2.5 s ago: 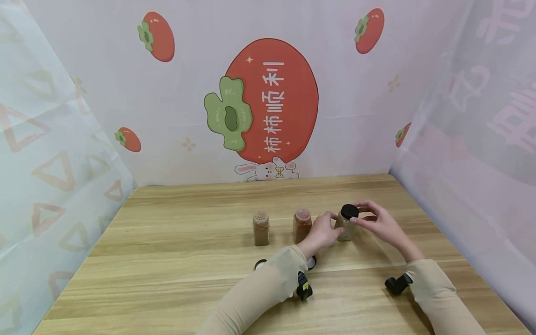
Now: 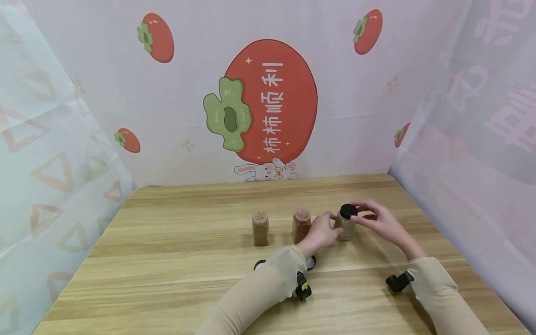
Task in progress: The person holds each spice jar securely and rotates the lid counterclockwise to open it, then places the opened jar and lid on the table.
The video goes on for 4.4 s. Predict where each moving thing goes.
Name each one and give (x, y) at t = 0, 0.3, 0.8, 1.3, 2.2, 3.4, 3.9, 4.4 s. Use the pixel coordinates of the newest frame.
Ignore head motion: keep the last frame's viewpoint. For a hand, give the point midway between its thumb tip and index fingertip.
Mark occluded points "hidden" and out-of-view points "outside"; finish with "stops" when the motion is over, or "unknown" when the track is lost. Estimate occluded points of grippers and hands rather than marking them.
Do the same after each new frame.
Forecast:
black jar lid with white liner: (348, 211) (348, 210) (349, 209) (352, 205) (357, 203) (364, 202) stops
right hand: (353, 212) (353, 211) (354, 209) (356, 206) (361, 204) (368, 202) stops

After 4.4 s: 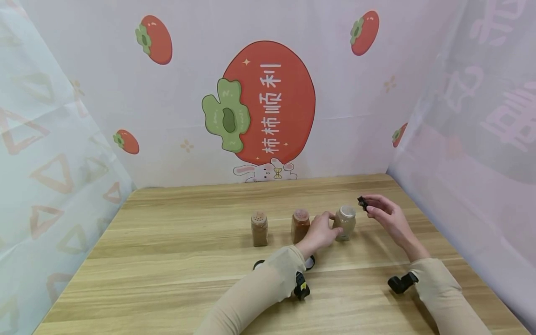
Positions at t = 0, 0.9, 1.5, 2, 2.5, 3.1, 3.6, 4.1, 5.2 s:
black jar lid with white liner: (363, 204) (367, 209) (365, 217) (367, 225) (363, 237) (357, 246) (351, 250) (337, 258) (337, 258)
right hand: (368, 204) (370, 208) (370, 217) (372, 227) (369, 238) (360, 246) (354, 251) (352, 255) (340, 262)

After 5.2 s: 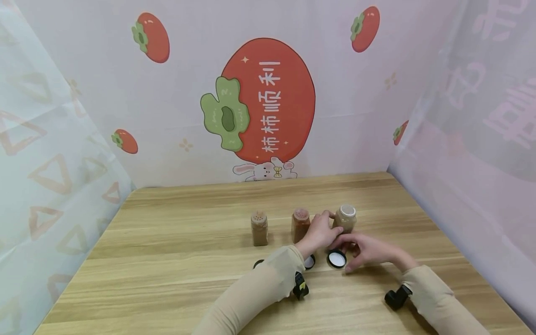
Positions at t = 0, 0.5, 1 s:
black jar lid with white liner: (337, 259) (338, 260) (348, 258)

